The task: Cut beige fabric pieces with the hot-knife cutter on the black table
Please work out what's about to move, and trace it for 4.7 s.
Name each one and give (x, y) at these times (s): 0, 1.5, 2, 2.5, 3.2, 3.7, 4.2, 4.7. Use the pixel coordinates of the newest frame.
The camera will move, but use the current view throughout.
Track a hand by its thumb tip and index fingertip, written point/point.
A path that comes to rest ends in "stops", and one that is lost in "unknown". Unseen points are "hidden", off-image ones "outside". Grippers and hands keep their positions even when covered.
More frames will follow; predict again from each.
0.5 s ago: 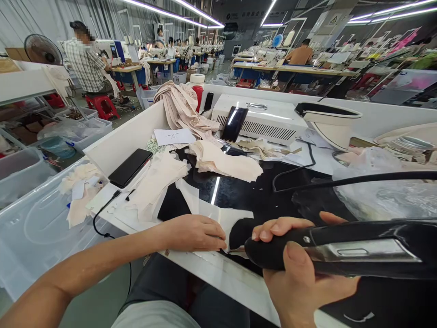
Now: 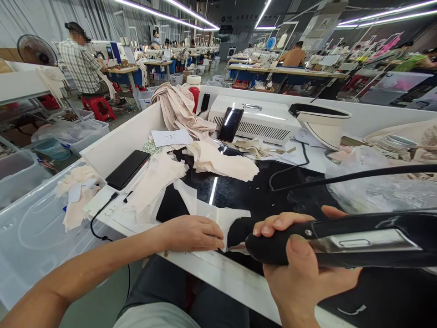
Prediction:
black hot-knife cutter: (345, 241) (332, 237) (333, 238) (369, 246) (359, 215) (356, 217) stops
thin beige fabric piece: (213, 214) (212, 214) (212, 215) (209, 223) (195, 217) (194, 216) stops
left hand: (219, 246)/(222, 248) (219, 248)/(224, 248) (220, 248)/(223, 247) (214, 261)/(218, 255) (238, 237)/(243, 234) stops
right hand: (286, 224)/(327, 207) (270, 220)/(311, 208) (271, 220)/(309, 207) (296, 221)/(337, 208) (305, 201)/(327, 208) stops

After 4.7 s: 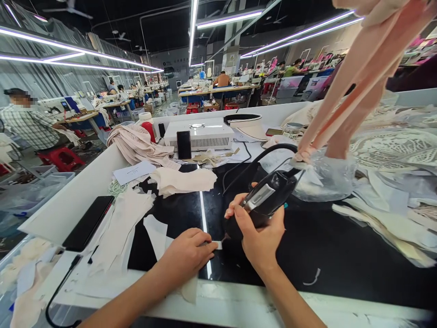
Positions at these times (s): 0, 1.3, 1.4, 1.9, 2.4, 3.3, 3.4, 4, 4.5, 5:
black hot-knife cutter: (263, 200) (269, 207) (271, 207) (255, 199) (264, 201) (269, 211) (269, 212) (266, 212) (267, 208) (257, 207)
left hand: (212, 251)/(218, 246) (205, 251)/(208, 254) (205, 250)/(209, 254) (206, 252)/(209, 253) (205, 251)/(209, 254) (204, 251)/(210, 253) (207, 255)/(214, 255) (205, 258)/(212, 254) stops
right hand: (232, 200)/(248, 199) (235, 208)/(256, 194) (235, 207)/(257, 193) (224, 202)/(243, 188) (229, 202)/(250, 189) (234, 211)/(257, 195) (234, 212)/(256, 196) (233, 212)/(255, 203) (233, 208)/(253, 195) (225, 207)/(244, 193)

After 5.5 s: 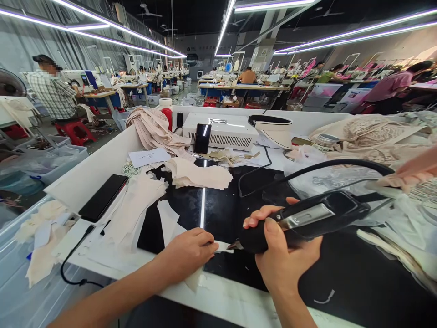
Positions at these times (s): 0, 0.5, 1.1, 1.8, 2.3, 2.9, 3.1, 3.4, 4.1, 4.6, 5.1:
black hot-knife cutter: (305, 220) (300, 222) (309, 239) (290, 219) (275, 212) (280, 226) (279, 227) (271, 218) (259, 210) (297, 230) (307, 241)
thin beige fabric piece: (175, 232) (176, 234) (181, 235) (185, 237) (185, 236) (186, 239) (184, 239) (184, 237) (184, 237) (200, 239) (199, 238)
left hand: (212, 251)/(214, 251) (207, 249)/(217, 244) (202, 252)/(209, 254) (221, 278)/(216, 252) (220, 280)/(216, 252) (215, 283)/(210, 256) (215, 288)/(208, 259) (214, 289)/(209, 259) (213, 281)/(210, 258) (184, 242)/(191, 237) (187, 246)/(190, 237)
right hand: (260, 211)/(285, 201) (256, 213)/(283, 204) (256, 224)/(290, 216) (248, 210)/(273, 202) (238, 206)/(260, 196) (235, 216)/(263, 207) (234, 216)/(261, 205) (230, 211)/(255, 200) (222, 204)/(245, 194) (251, 220)/(278, 205) (253, 231)/(277, 216)

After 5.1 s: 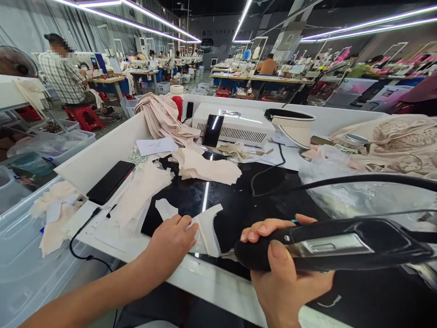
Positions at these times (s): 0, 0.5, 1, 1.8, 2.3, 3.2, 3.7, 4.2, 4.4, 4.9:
black hot-knife cutter: (331, 246) (318, 246) (306, 245) (301, 245) (317, 242) (295, 222) (288, 215) (308, 237) (304, 239) (311, 242)
thin beige fabric piece: (202, 230) (198, 231) (192, 229) (191, 224) (190, 225) (186, 223) (186, 222) (199, 256) (194, 255) (193, 252)
left hand: (189, 236)/(193, 228) (186, 234)/(186, 238) (212, 260)/(214, 260) (205, 254)/(215, 250) (207, 254)/(214, 252) (205, 249)/(214, 251) (208, 257)/(215, 252) (197, 239)/(211, 240) (195, 232)/(208, 235) (194, 231)/(203, 234)
right hand: (267, 229)/(296, 216) (259, 229)/(290, 217) (254, 230)/(288, 219) (250, 231)/(281, 225) (262, 226)/(288, 215) (250, 210)/(276, 202) (245, 205)/(270, 197) (256, 223)/(281, 212) stops

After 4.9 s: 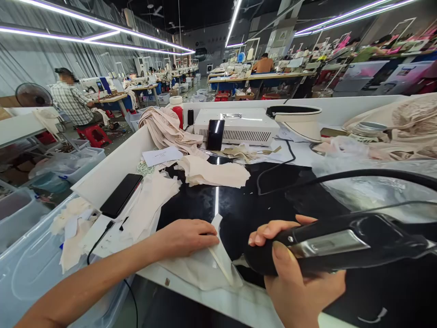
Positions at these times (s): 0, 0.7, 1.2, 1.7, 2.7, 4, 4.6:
black hot-knife cutter: (331, 246) (326, 244) (315, 230) (299, 218) (291, 212) (289, 205) (276, 200)
thin beige fabric piece: (208, 264) (217, 271) (217, 270) (218, 271) (216, 267) (214, 261) (213, 261)
left hand: (207, 241)/(217, 243) (217, 276)/(228, 259) (218, 278)/(228, 259) (218, 278)/(227, 260) (218, 262)/(220, 249) (196, 236)/(216, 242) (197, 236)/(218, 242)
right hand: (269, 231)/(296, 218) (268, 229)/(296, 216) (261, 219)/(286, 208) (252, 211)/(279, 201) (247, 204)/(274, 195) (245, 199)/(272, 189) (238, 195)/(264, 186)

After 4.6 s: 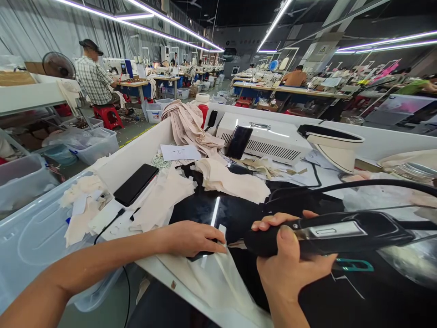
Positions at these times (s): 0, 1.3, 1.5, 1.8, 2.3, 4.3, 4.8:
black hot-knife cutter: (325, 235) (317, 232) (333, 240) (329, 243) (347, 238) (362, 224) (362, 224)
thin beige fabric piece: (218, 272) (216, 273) (216, 273) (216, 272) (208, 271) (215, 294) (213, 301)
left hand: (204, 242)/(225, 254) (205, 243)/(223, 254) (205, 243)/(222, 252) (205, 243)/(222, 253) (221, 243)/(227, 241) (261, 305)/(244, 286) (248, 307)/(243, 299)
right hand: (276, 217)/(306, 214) (272, 216)/(302, 214) (278, 220)/(309, 217) (279, 223)/(308, 219) (292, 223)/(323, 223) unknown

